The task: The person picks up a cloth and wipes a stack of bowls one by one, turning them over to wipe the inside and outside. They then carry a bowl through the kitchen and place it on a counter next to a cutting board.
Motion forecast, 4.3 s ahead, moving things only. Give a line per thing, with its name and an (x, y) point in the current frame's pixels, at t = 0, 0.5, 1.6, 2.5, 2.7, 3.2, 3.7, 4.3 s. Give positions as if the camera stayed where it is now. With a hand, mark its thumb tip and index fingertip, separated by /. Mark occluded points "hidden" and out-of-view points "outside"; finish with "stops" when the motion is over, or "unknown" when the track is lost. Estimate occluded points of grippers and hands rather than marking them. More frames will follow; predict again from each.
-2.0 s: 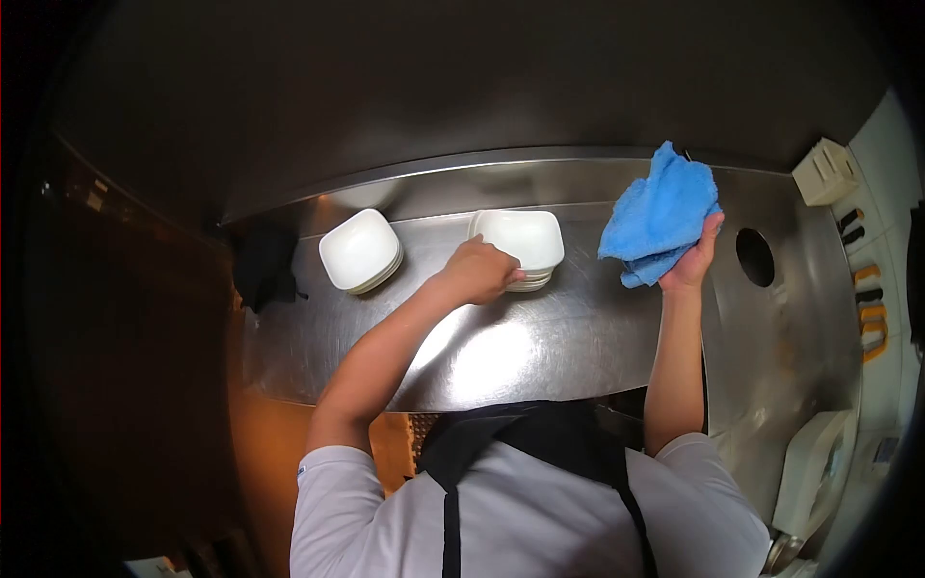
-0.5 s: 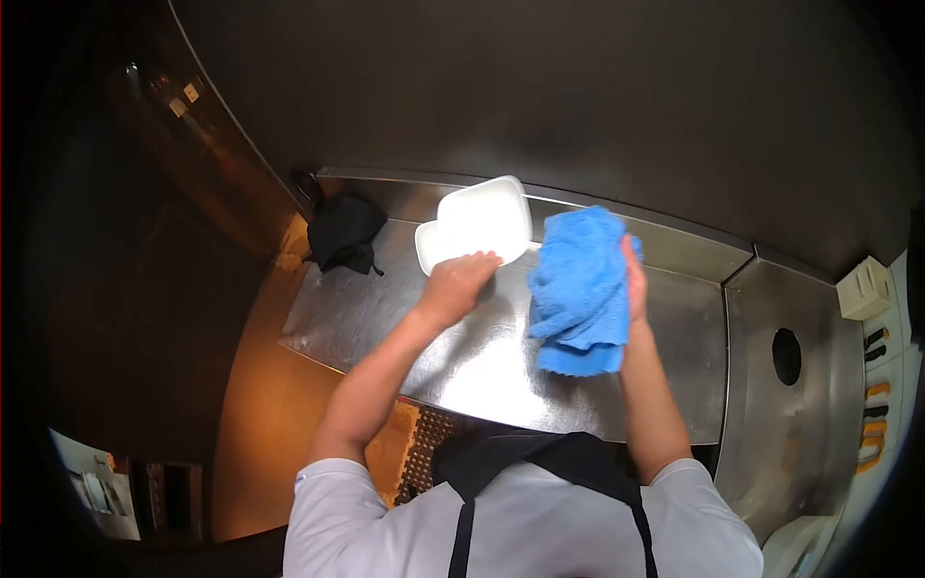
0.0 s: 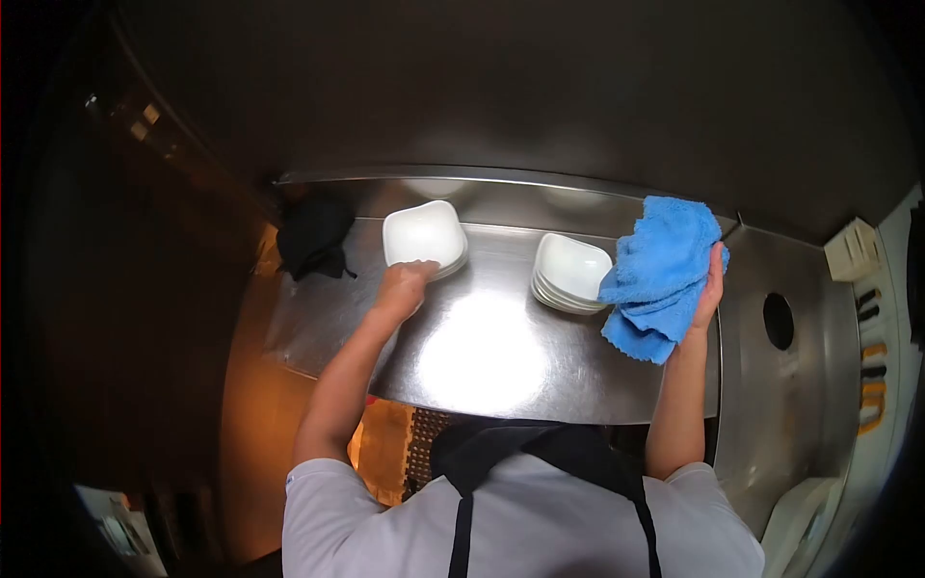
blue cloth: (662, 275) (682, 285) (598, 150) (479, 293) (479, 302) (480, 334) (479, 294) (452, 301)
white square bowl: (574, 269) (575, 268) (598, 233) (477, 324) (472, 328) (474, 310) (446, 308) (446, 308)
left hand: (422, 275)/(435, 268) (582, 314)/(570, 305) (586, 313)/(600, 288) (491, 368)/(489, 350) (488, 368)/(451, 330) (481, 359)/(429, 323) (425, 321)/(444, 304) (416, 287)/(419, 279)
right hand: (722, 243)/(682, 221) (738, 265)/(708, 246) (623, 181)/(586, 183) (467, 329)/(474, 295) (458, 336)/(459, 299) (450, 330)/(462, 324) (525, 262)/(490, 258) (496, 267)/(496, 261)

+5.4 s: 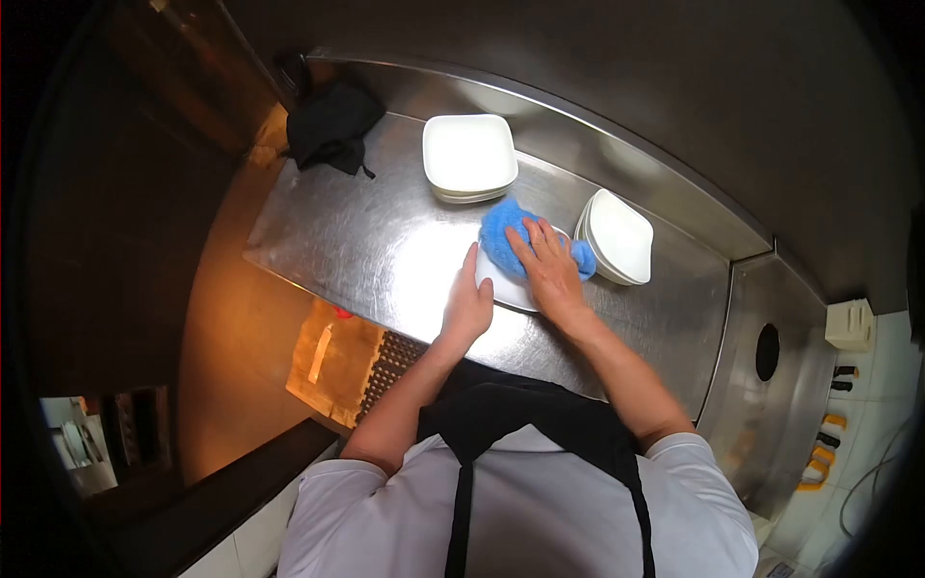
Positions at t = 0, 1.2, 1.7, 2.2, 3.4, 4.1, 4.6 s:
blue cloth: (520, 238) (494, 259) (674, 221) (601, 219) (569, 191) (599, 197) (575, 235)
white square bowl: (513, 269) (520, 264) (521, 264) (572, 276) (557, 249) (536, 203) (512, 213)
left hand: (493, 279)/(470, 244) (497, 292)/(462, 242) (492, 292)/(495, 275) (561, 316)/(566, 302) (530, 213)/(547, 202) (473, 209)/(509, 190) (440, 201)/(471, 180)
right hand: (526, 263)/(510, 226) (496, 250)/(496, 236) (706, 237)/(691, 206) (601, 229)/(609, 203) (562, 240)/(575, 199) (582, 228)/(609, 192) (566, 262)/(575, 226)

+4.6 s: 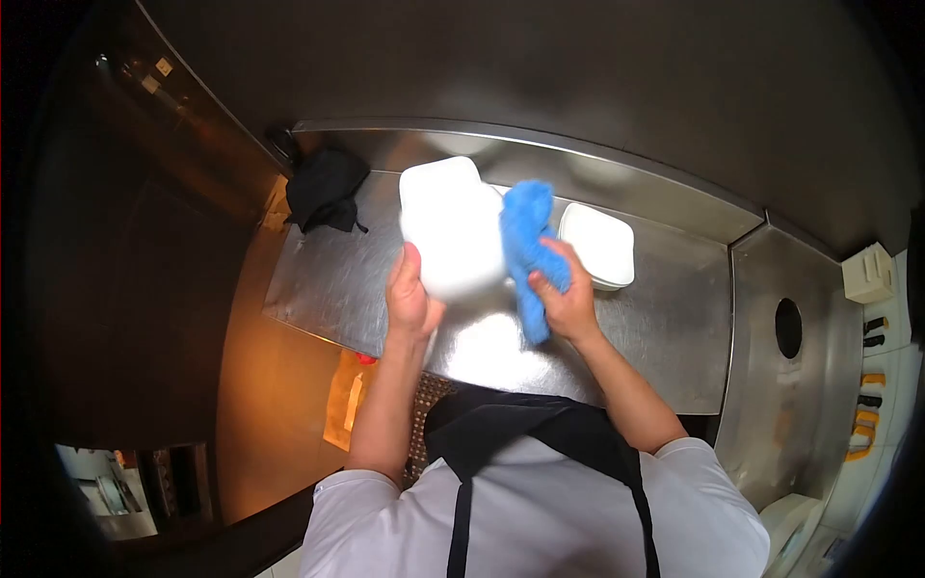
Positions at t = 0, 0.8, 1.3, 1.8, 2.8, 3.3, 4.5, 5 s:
blue cloth: (532, 251) (688, 290) (702, 283) (694, 283) (682, 242) (637, 232) (611, 182) (606, 222)
white square bowl: (458, 243) (441, 191) stops
white square bowl: (598, 244) (598, 244) (606, 241) (602, 238) (645, 231) (635, 216) (568, 230) (563, 246)
left hand: (403, 243)/(431, 220) (483, 227)/(479, 203) (598, 279)/(596, 270) (588, 274)/(587, 268) (645, 257)/(654, 238) (623, 270)/(625, 259) (542, 224)/(553, 192) (534, 310)/(543, 291)
right hand: (526, 278)/(533, 243) (708, 304)/(703, 282) (723, 290)/(713, 276) (715, 287)/(707, 275) (662, 269)/(687, 248) (634, 251)/(657, 224) (603, 219)/(620, 188) (618, 201)/(601, 198)

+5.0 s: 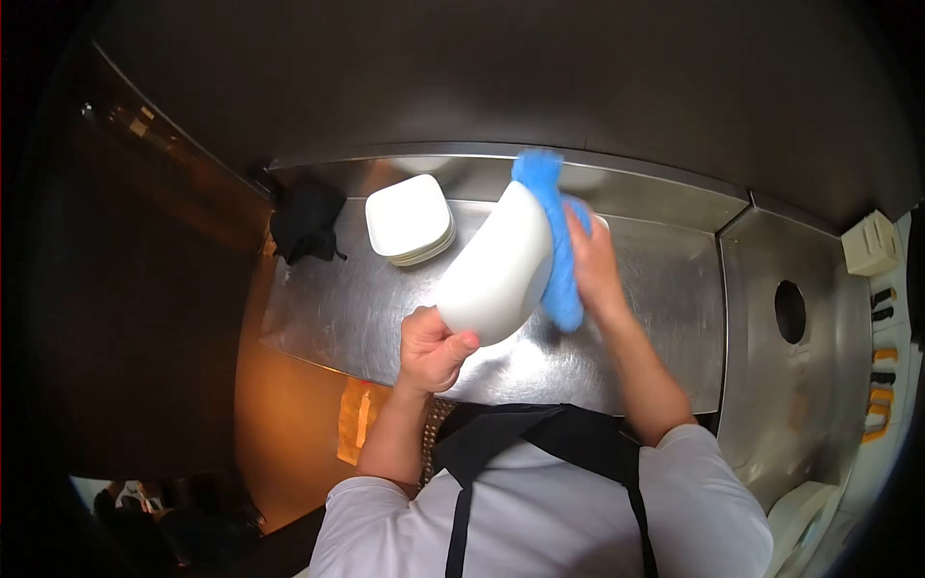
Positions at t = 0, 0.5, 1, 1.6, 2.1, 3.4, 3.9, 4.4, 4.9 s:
blue cloth: (555, 231) (528, 273) (463, 285) (441, 301) (433, 305) (445, 304) (568, 236) (544, 263) (459, 272)
white square bowl: (496, 266) (470, 311) (462, 324) (449, 325) (463, 294) (473, 298) (478, 307) (471, 298) (464, 306)
left hand: (469, 333)/(479, 313) (481, 354)/(496, 341) (492, 357)/(416, 316) (491, 351)/(404, 319) (486, 342)/(434, 312) (486, 343)/(437, 311) (457, 346)/(467, 333) (475, 328)/(475, 321) (490, 332)/(478, 330)
right hand: (563, 209)/(550, 207) (528, 273)/(531, 246) (456, 317)/(447, 286) (445, 288)/(443, 275) (434, 338)/(433, 292) (438, 304)/(444, 292) (619, 213)/(570, 189) (541, 291)/(549, 248) (469, 298)/(475, 253)

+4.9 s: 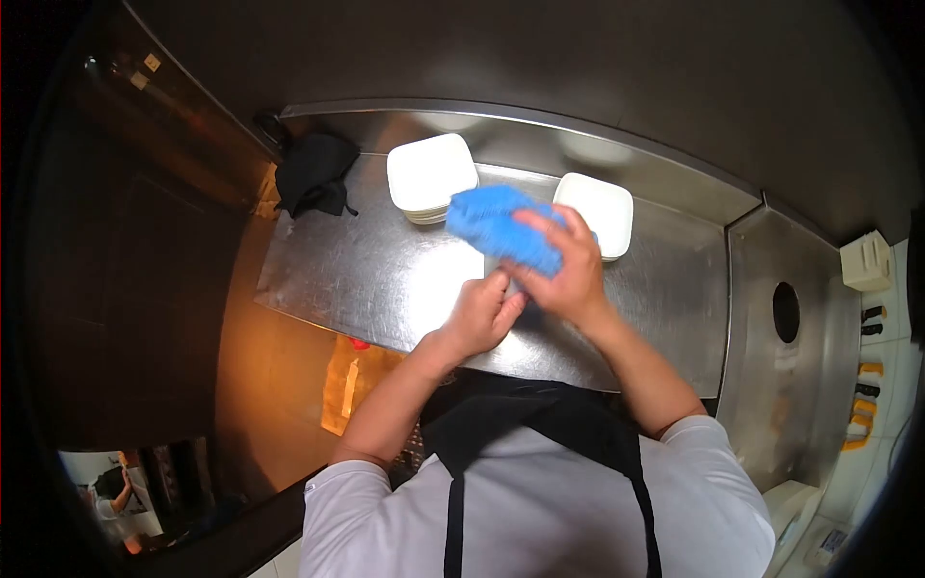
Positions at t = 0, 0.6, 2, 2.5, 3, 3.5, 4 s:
blue cloth: (506, 227) (589, 250) (685, 253) (593, 195) (572, 190) (580, 194) (603, 162)
white square bowl: (500, 266) (428, 160) (431, 170) stops
left hand: (525, 294)/(512, 291) (452, 199)/(457, 196) (348, 547)/outside (600, 260)/(543, 194) (593, 259)/(551, 200) (592, 249)/(549, 198) (600, 255)/(547, 198)
right hand: (513, 256)/(526, 208) (621, 216)/(582, 220) (726, 239)/(699, 217) (573, 215)/(579, 183) (567, 202)/(576, 174) (555, 229)/(574, 183) (592, 189)/(604, 150)

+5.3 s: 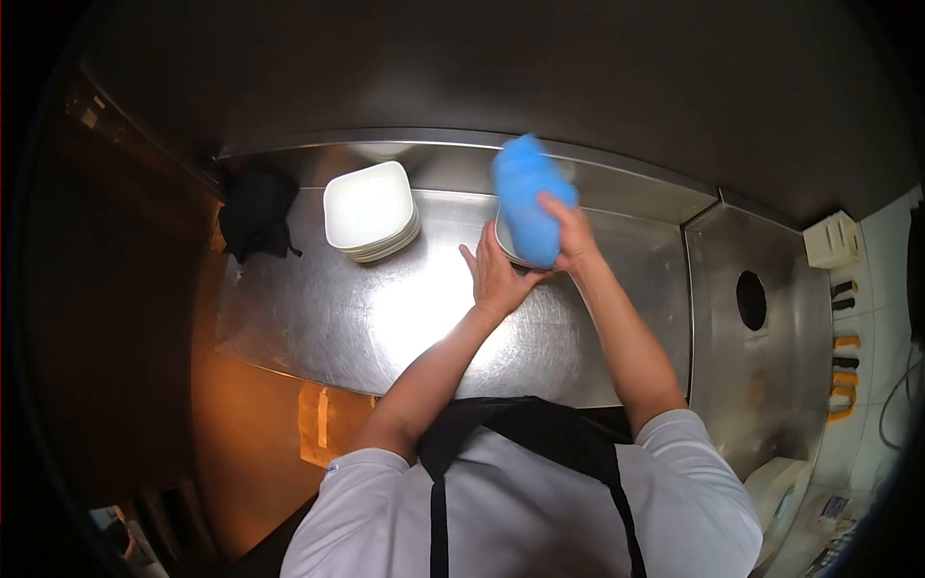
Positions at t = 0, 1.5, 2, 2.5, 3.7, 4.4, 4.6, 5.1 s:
blue cloth: (532, 199) (598, 187) (593, 176) (586, 196) (487, 286) (455, 305) (465, 253) (499, 247)
white square bowl: (523, 234) (587, 244) (583, 240) (529, 216) (487, 340) (467, 291) (470, 303) (430, 253)
left hand: (546, 271)/(487, 220) (583, 277)/(588, 266) (571, 294)/(570, 286) (503, 235)/(516, 201) (475, 310)/(482, 297) (485, 335)/(476, 298) (484, 329)/(479, 295) (445, 310)/(426, 263)
right hand: (545, 191)/(533, 188) (598, 213)/(611, 181) (600, 189)/(593, 174) (577, 202)/(586, 186) (490, 310)/(486, 277) (475, 333)/(454, 309) (476, 298)/(454, 268) (485, 273)/(490, 246)

